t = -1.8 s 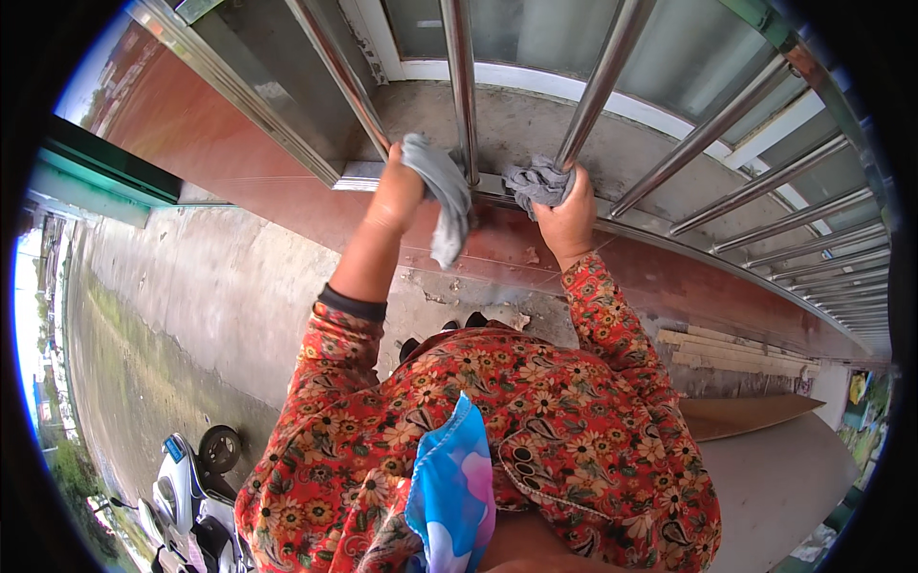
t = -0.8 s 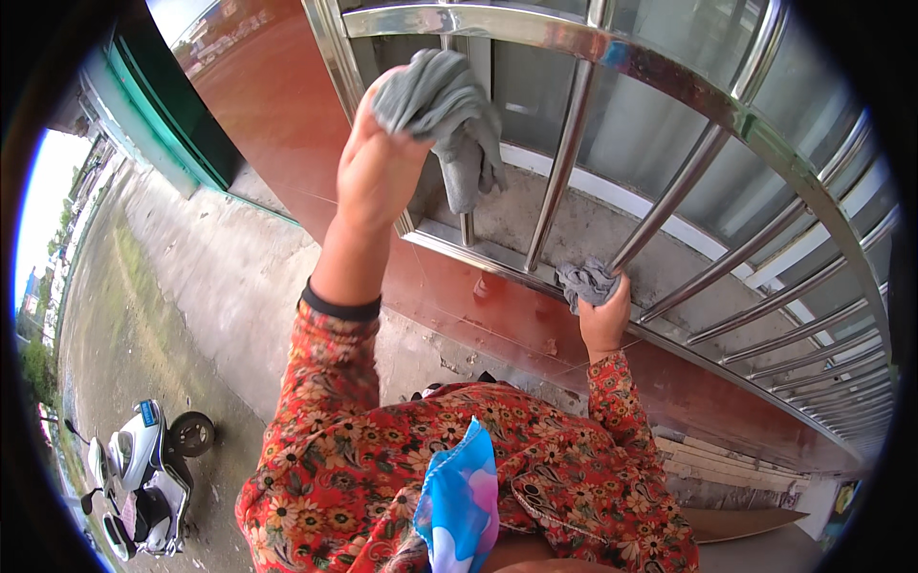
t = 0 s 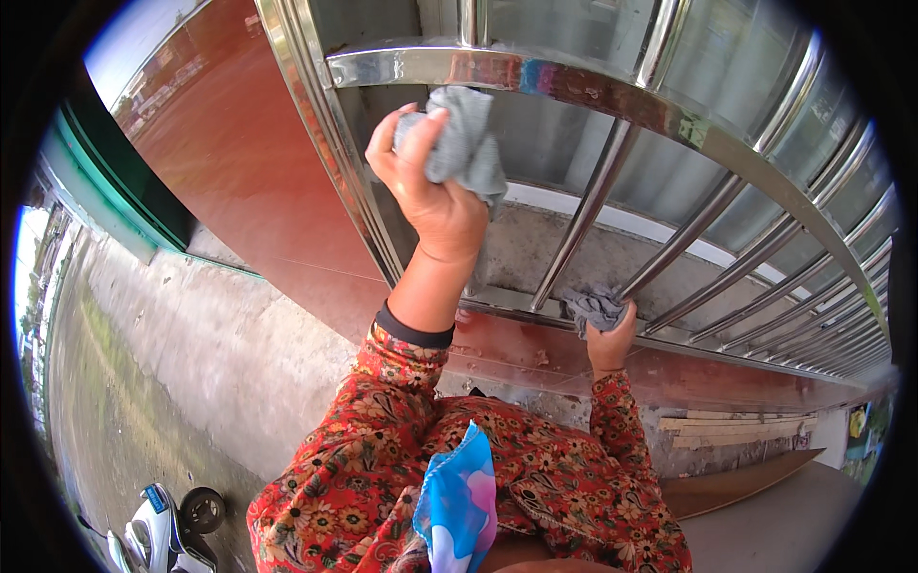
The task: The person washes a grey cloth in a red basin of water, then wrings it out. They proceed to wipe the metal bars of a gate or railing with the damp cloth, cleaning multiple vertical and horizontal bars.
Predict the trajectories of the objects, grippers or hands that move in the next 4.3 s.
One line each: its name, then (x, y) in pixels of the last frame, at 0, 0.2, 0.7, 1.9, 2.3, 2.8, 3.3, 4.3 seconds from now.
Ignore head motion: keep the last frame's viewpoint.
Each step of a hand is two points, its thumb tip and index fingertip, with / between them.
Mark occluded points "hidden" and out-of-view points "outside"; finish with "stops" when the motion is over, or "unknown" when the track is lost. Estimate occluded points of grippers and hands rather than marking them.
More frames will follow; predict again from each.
blue-grey cloth: (465, 143) (457, 158) (461, 140) (477, 173) (476, 279) (447, 281) (429, 298) (318, 196)
crumpled grey cloth: (595, 307) (597, 308) (594, 306) (604, 306) (609, 307) (603, 308) (604, 309) (591, 335)
left hand: (454, 142)/(440, 111) (432, 124)/(406, 98) (490, 124)/(443, 90) (523, 184)/(477, 150) (489, 282)/(465, 248) (434, 294)/(436, 266) (416, 313)/(418, 276) (346, 199)/(307, 159)
right hand: (588, 313)/(622, 293) (590, 312)/(623, 295) (589, 312)/(623, 293) (597, 310)/(633, 295) (604, 309)/(638, 294) (602, 305)/(632, 294) (606, 310)/(637, 296) (597, 345)/(625, 312)

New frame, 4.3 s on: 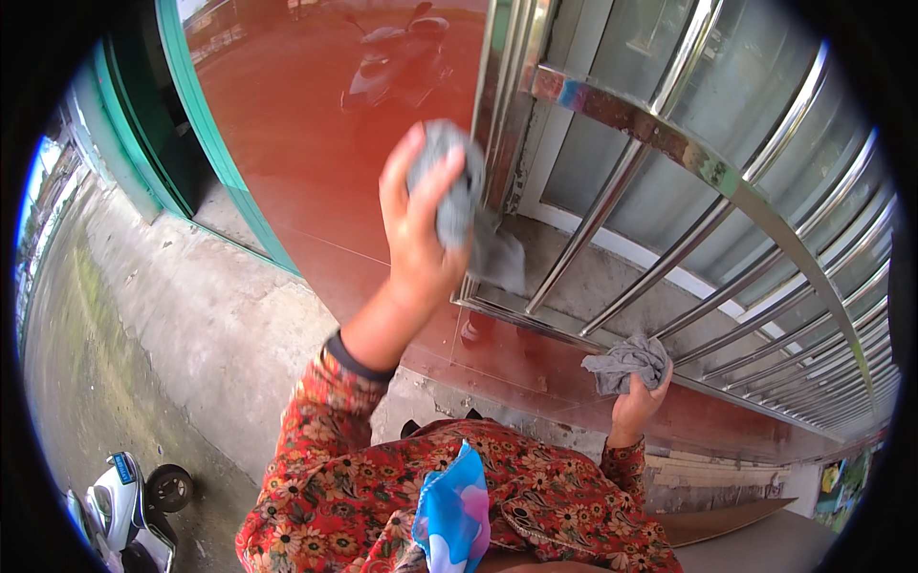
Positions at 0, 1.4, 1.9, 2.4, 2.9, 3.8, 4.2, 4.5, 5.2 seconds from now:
blue-grey cloth: (458, 193) (490, 240) (492, 234) (489, 234) (490, 231) (499, 235) (485, 233) (470, 239) (433, 281)
crumpled grey cloth: (627, 364) hidden (601, 119) (624, 156) (585, 128) (583, 157) (631, 165) (631, 242) (537, 320)
left hand: (473, 204)/(471, 156) (499, 234)/(518, 206) (500, 237)/(518, 211) (496, 237)/(514, 214) (498, 235)/(513, 212) (503, 243)/(518, 221) (493, 230)/(502, 211) (481, 227)/(481, 206) (427, 264)/(423, 242)

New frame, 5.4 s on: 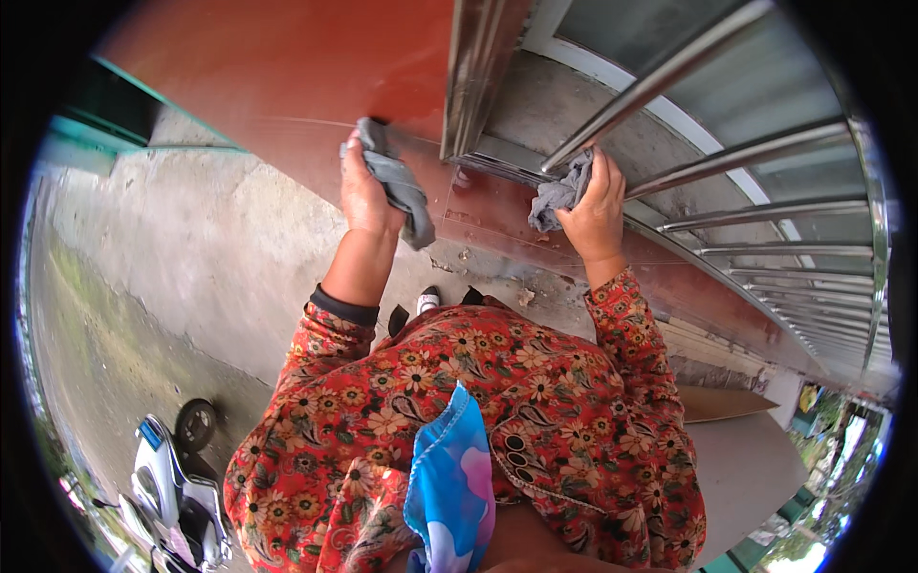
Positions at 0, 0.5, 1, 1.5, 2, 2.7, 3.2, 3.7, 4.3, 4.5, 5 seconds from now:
blue-grey cloth: (397, 183) (449, 214) (452, 230) (483, 224) (502, 199) (504, 167) (587, 255) (632, 237) (623, 235) (627, 232) (636, 254)
crumpled grey cloth: (559, 193) (504, 224) (502, 196) (630, 251) (553, 242) (551, 212) (602, 244) (671, 258) (700, 275) (690, 266) (691, 275)
left hand: (352, 140)/(370, 129) (407, 177)/(436, 174) (412, 201)/(436, 195) (451, 179)/(480, 177) (478, 146)/(497, 136) (504, 126)/(492, 95) (591, 245)/(620, 245) (612, 234)/(640, 246) (606, 235)/(633, 243) (607, 236)/(630, 242) (619, 253)/(651, 261)
right hand: (557, 196)/(595, 149) (525, 216)/(495, 212) (522, 199)/(519, 198) (647, 256)/(643, 246) (573, 247)/(568, 237) (543, 208)/(565, 225) (611, 251)/(605, 243) (660, 258)/(672, 270) (693, 273)/(708, 291) (663, 261)/(702, 272) (675, 264)/(703, 276)

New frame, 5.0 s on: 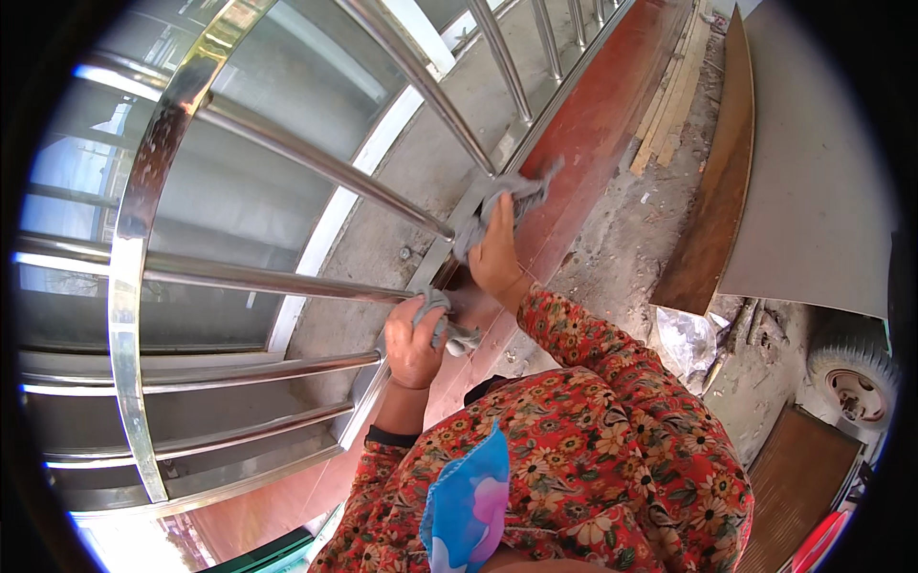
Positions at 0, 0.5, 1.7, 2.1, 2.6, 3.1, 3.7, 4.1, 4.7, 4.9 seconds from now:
blue-grey cloth: (442, 315) (475, 260) (524, 280) (489, 281) (471, 259) (296, 183) (342, 182) (399, 203) (379, 202) (323, 185)
crumpled grey cloth: (505, 203) (514, 123) (509, 189) (512, 229) (498, 208) (364, 38) (425, 26) (412, 82) (436, 124) (374, 72)
left hand: (443, 327)/(445, 306) (463, 280)/(466, 252) (520, 215)/(476, 167) (487, 207)/(500, 186) (483, 218)/(456, 167) (305, 156)/(251, 192) (280, 189)/(276, 176) (340, 214)/(358, 187) (301, 229)/(308, 200) (274, 168)/(253, 180)
right hand: (488, 227)/(506, 186) (513, 111)/(506, 90) (509, 175)/(484, 168) (559, 269)/(542, 195) (508, 214)/(490, 168) (361, 54)/outside outside (388, 98)/(404, 45) (412, 144)/(421, 88) (356, 91)/(366, 32)

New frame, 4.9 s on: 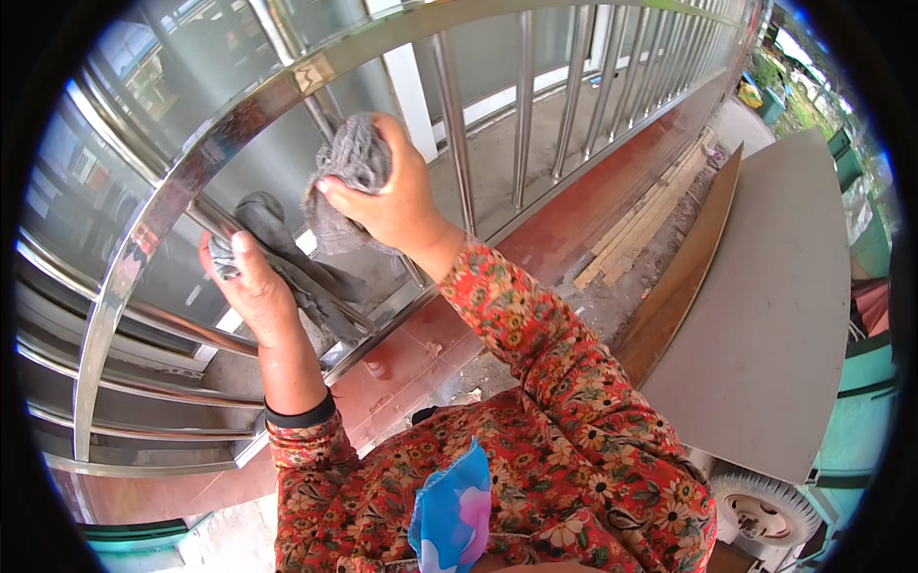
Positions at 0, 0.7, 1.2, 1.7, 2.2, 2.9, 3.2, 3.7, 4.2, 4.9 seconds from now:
blue-grey cloth: (275, 258) (357, 309) (281, 248) (338, 292) (335, 295) (358, 302) (356, 331) (364, 327) (360, 338) (257, 381)
crumpled grey cloth: (347, 175) (412, 276) (345, 153) (400, 247) (408, 244) (419, 271) (427, 273) (426, 279) (429, 281) (412, 294)
left hand: (238, 234)/(221, 223) (355, 295)/(334, 294) (244, 205)/(213, 197) (341, 265)/(310, 266) (342, 266)/(305, 264) (379, 290)/(342, 290) (358, 338)/(327, 314) (372, 345)/(351, 319) (405, 313)/(394, 282) (258, 369)/(228, 365)
right hand: (326, 188)/(355, 129) (393, 280)/(413, 246) (319, 157)/(339, 106) (380, 249)/(403, 214) (384, 243)/(403, 207) (403, 268)/(421, 238) (415, 275)/(428, 248) (415, 282)/(424, 250) (423, 286)/(424, 248) (397, 290)/(403, 238)

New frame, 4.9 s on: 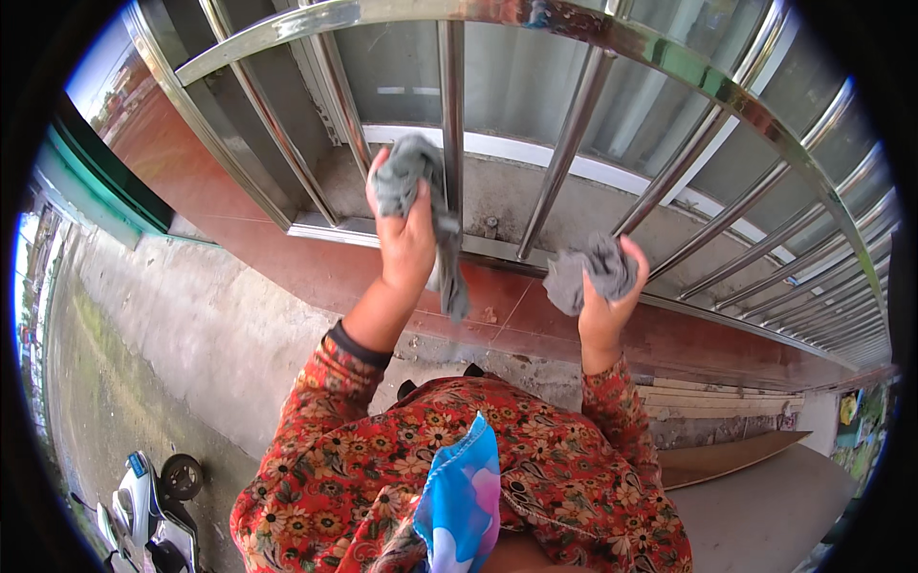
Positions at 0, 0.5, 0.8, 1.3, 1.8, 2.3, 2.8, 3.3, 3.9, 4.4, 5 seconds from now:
blue-grey cloth: (416, 193) (460, 223) (466, 226) (469, 223) outside (342, 33) outside (270, 81) (309, 15) outside outside
crumpled grey cloth: (592, 272) (525, 250) (592, 204) (510, 57) (514, 38) (504, 62) (465, 13) (356, 49) (419, 29) (578, 50) (669, 78)
left hand: (428, 187)/(408, 156) (477, 217)/(460, 200) (487, 223)/(468, 201) (484, 220)/(471, 198) (462, 17)/outside (368, 23)/outside (432, 26)/outside (256, 49)/(236, 31) (337, 23)/outside outside outside
right hand: (586, 258)/(628, 233) (519, 232)/(546, 225) (585, 194)/(643, 183) (513, 40)/outside (519, 31)/outside (374, 19)/outside (476, 21)/outside (374, 39)/outside (433, 32)/outside (619, 45)/outside (642, 13)/(637, 18)

